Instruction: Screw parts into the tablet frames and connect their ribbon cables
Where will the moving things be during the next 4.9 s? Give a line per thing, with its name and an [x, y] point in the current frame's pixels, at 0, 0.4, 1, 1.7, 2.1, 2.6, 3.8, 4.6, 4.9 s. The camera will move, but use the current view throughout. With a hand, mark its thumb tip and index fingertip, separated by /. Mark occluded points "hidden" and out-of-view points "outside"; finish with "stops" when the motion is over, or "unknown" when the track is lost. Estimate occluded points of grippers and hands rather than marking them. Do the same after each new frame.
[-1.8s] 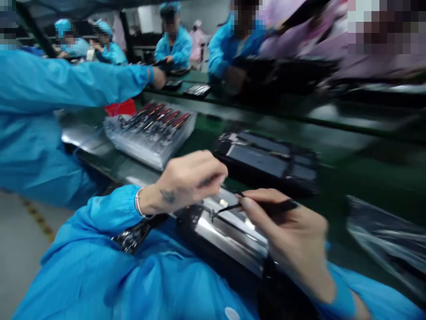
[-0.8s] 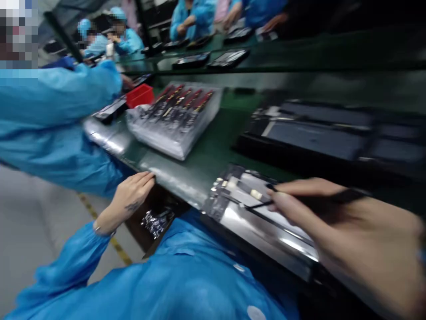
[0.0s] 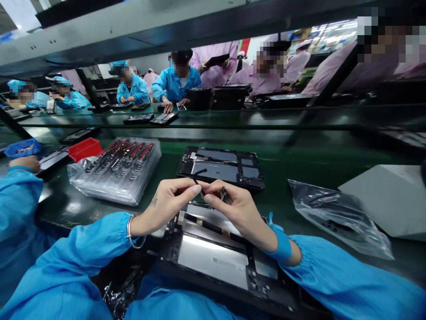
black tweezers: [224, 193] [249, 213] [253, 224] [252, 223] [253, 223] [258, 215] [251, 224] [281, 211] [229, 293]
thin black ribbon cable: [199, 180] [212, 200] [221, 204] [225, 209] [225, 210] [228, 206] [229, 207] [238, 211] [238, 211]
left hand: [202, 188]/[209, 189] [187, 202]/[198, 193] [199, 208]/[207, 207] [208, 219]/[216, 216] [206, 218]/[213, 218] [205, 218]/[221, 211] [207, 220]/[221, 216] [221, 216]/[239, 217] [223, 207]/[229, 208]
right hand: [203, 194]/[204, 196] [232, 208]/[234, 218] [246, 220]/[246, 229] [247, 221]/[248, 229] [246, 222]/[247, 229] [243, 214]/[248, 224] [247, 220]/[249, 226] [265, 208]/[260, 210] [269, 280]/[209, 278]

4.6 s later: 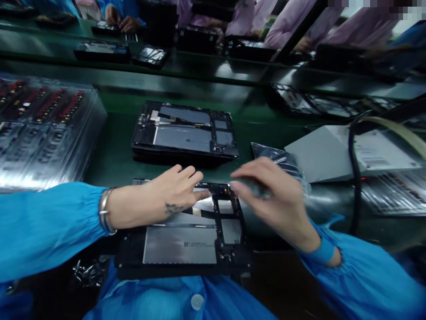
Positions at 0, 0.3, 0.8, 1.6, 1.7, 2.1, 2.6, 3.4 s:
black tablet frame with silver battery: [184, 229] [185, 229] [188, 227] hidden hidden [253, 291] [217, 236] outside
black tweezers: [256, 188] outside [206, 295] [283, 264] [293, 260] [331, 245] [284, 218] hidden
left hand: [189, 194]/[206, 191] [191, 184]/[196, 183] [192, 174]/[190, 178] unknown
right hand: [239, 185]/[233, 188] [261, 305]/[181, 295] outside/[176, 259] unknown

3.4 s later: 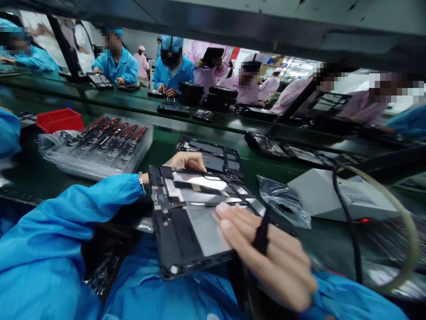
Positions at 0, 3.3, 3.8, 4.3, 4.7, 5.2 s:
black tweezers: [263, 231] [318, 207] [366, 224] [326, 214] [322, 215] [335, 220]
right hand: [242, 243]/[230, 223] [300, 195]/[298, 188] [341, 210]/[335, 208] [314, 208]/[309, 208] [310, 210]/[306, 208] [320, 213]/[316, 210]

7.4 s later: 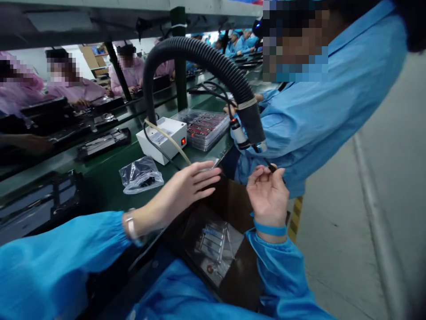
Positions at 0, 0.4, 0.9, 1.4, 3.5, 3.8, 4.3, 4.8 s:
black tablet frame with silver battery: [70, 293] [73, 293] [77, 314] stops
black tweezers: [272, 167] [179, 198] [59, 238] [57, 243] outside outside outside outside
left hand: [199, 164]/[216, 163] [37, 267]/[49, 259] [26, 309]/[52, 281] [27, 308]/[54, 281] unknown

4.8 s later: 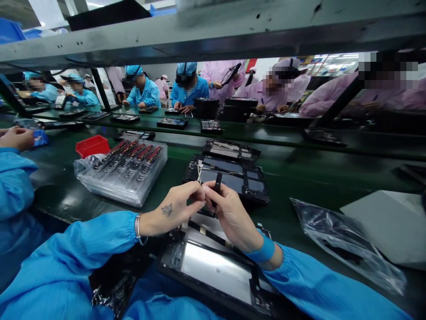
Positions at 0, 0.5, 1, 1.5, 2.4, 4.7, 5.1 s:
black tweezers: [218, 184] [223, 189] [213, 212] [203, 213] [211, 199] [212, 209] [225, 197]
thin black ribbon cable: [200, 180] [200, 182] [191, 213] [188, 229] [193, 205] [189, 222] [202, 199]
left hand: [202, 201]/[201, 203] [198, 188]/[195, 192] [162, 208]/[161, 216] unknown
right hand: [203, 186]/[202, 191] [202, 188]/[201, 191] [194, 209]/[192, 212] [184, 221]/[188, 223] [194, 204]/[194, 201] [192, 217]/[194, 218] [208, 194]/[206, 202]

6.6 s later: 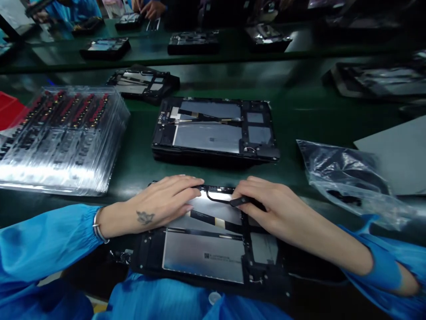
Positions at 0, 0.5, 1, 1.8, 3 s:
black tweezers: [242, 202] [243, 200] [241, 199] [241, 200] [230, 200]

